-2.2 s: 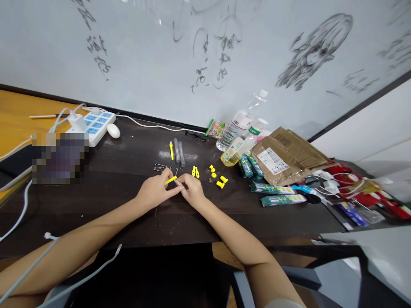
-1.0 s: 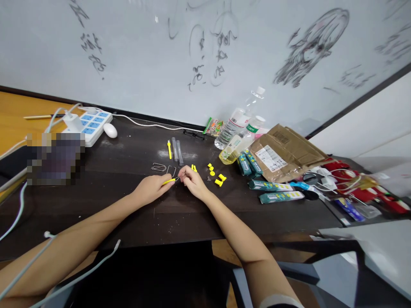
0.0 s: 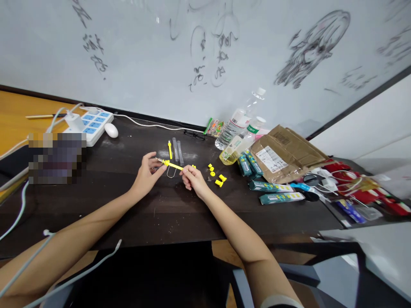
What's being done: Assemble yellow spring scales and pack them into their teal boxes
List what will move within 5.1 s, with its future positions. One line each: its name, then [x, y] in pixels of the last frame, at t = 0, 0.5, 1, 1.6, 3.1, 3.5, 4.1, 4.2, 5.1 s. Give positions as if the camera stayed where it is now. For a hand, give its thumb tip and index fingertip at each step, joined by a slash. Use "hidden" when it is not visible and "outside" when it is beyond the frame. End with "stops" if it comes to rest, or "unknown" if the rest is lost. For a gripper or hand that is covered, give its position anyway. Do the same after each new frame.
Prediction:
yellow plunger rod with metal hook: [173, 166] [165, 175] [164, 188] [167, 186] [158, 192] [158, 193] [157, 193] [157, 193] [155, 195]
flat yellow spring connector: [195, 167] [195, 167] [195, 167] hidden [196, 172] [197, 168] [184, 173] [186, 173] [181, 178]
left hand: [166, 168]/[158, 154] [166, 165]/[168, 165] [173, 177]/[177, 178] [176, 178]/[178, 183] [175, 177]/[174, 178] [176, 179]/[174, 177] [175, 181]/[174, 178] stops
right hand: [182, 169]/[182, 175] [170, 186]/[171, 188] [178, 175]/[176, 173] [181, 172]/[182, 172] [200, 167]/[199, 166] [201, 172]/[197, 167] [182, 176]/[184, 173] [183, 175]/[186, 173] [176, 179]/[183, 178]

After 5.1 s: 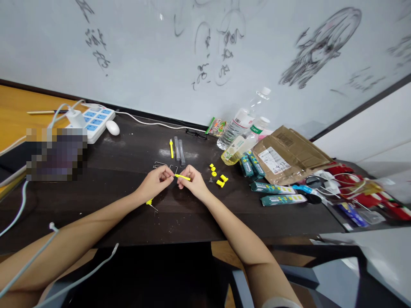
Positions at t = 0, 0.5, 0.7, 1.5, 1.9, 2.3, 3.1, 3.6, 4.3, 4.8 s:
right hand: [177, 179]/[184, 178] [178, 178]/[185, 178] [177, 179]/[184, 178] [176, 181]/[178, 181] [178, 177]/[180, 177] [175, 177]/[180, 178] [175, 177]/[178, 179] [174, 180]/[177, 181] [175, 182]/[178, 183] [174, 183]/[176, 186]

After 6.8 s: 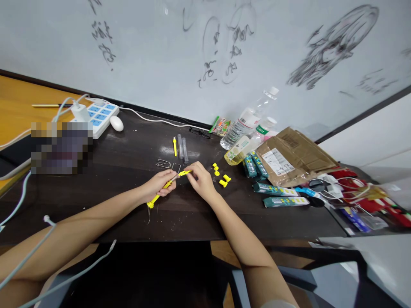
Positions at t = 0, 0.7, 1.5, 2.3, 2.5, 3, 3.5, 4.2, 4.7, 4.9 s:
yellow plunger rod with metal hook: [159, 193] [162, 195] [158, 191] [161, 193] [160, 194] [159, 193] [164, 190] [166, 189] [175, 182] [187, 172]
flat yellow spring connector: [184, 173] [182, 175] [178, 167] [183, 173] [183, 174] [182, 174] [188, 171] [191, 167] [199, 162] [209, 157]
clear plastic scale tube: hidden hidden [184, 148] [202, 157] [204, 156] [199, 161] [199, 163] [198, 161] [205, 156] [213, 154]
left hand: [177, 173]/[178, 177] [182, 177]/[180, 184] [176, 173]/[174, 178] [180, 177]/[177, 183] [181, 178]/[178, 184] [176, 174]/[177, 172] [178, 181]/[178, 164] [181, 177]/[178, 155] [178, 170]/[178, 165] [180, 174]/[180, 172]
right hand: [188, 173]/[184, 173] [186, 176]/[181, 170] [183, 156]/[188, 151] [194, 164]/[196, 158] [192, 167]/[194, 160] [182, 176]/[184, 168] [184, 176]/[186, 170] [186, 174]/[184, 170] [192, 169]/[192, 165] [202, 161]/[203, 159]

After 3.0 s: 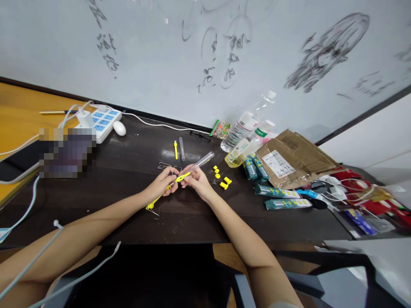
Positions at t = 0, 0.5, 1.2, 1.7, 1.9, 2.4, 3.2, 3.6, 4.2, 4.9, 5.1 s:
yellow plunger rod with metal hook: [161, 195] [165, 192] [167, 191] [176, 185] [188, 175] stops
flat yellow spring connector: [184, 176] [189, 173] [192, 170] [200, 165] [210, 160] [212, 158] [212, 155] [212, 154] [218, 159] [215, 160] [214, 163]
clear plastic scale tube: [200, 163] [199, 166] [199, 164] [205, 159] [213, 156] [212, 158] [201, 165] [200, 165] [203, 168] [199, 169] [199, 170]
left hand: [177, 177]/[178, 174] [179, 184]/[180, 167] [182, 179]/[179, 158] [179, 173]/[179, 168] [181, 177]/[181, 175] [183, 184]/[181, 180] [184, 184]/[179, 180] [184, 185]/[182, 190] [181, 183]/[179, 188] [183, 183]/[176, 187] [183, 180]/[178, 183]
right hand: [184, 178]/[185, 171] [185, 178]/[187, 172] [187, 177]/[186, 172] [193, 171]/[193, 168] [203, 164]/[203, 162] [205, 161]/[205, 161] [190, 174]/[189, 172] [190, 175]/[189, 172] [188, 176]/[190, 174] [184, 176]/[187, 175] [182, 179]/[184, 176]

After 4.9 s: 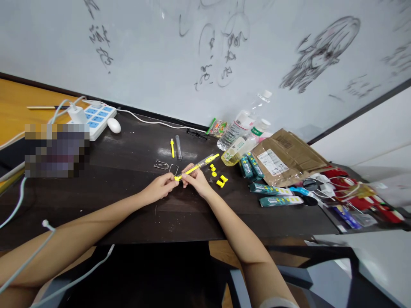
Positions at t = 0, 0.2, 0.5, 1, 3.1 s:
yellow plunger rod with metal hook: [186, 173] [187, 173] [183, 172] [172, 162] [172, 169]
flat yellow spring connector: [212, 158] [211, 161] [208, 163] [196, 152] [197, 170]
clear plastic scale tube: [196, 168] [196, 169] [193, 168] [181, 158] [182, 169]
round yellow end cap: [214, 174] [214, 174] [214, 174] [213, 174] [205, 170]
left hand: [179, 181]/[173, 185] [179, 178]/[175, 181] [176, 174]/[174, 178] [164, 163]/[166, 171] unknown
right hand: [181, 175]/[184, 173] [179, 177]/[181, 174] [179, 181]/[180, 174] [216, 183]/[210, 180] [202, 171]/[204, 168]

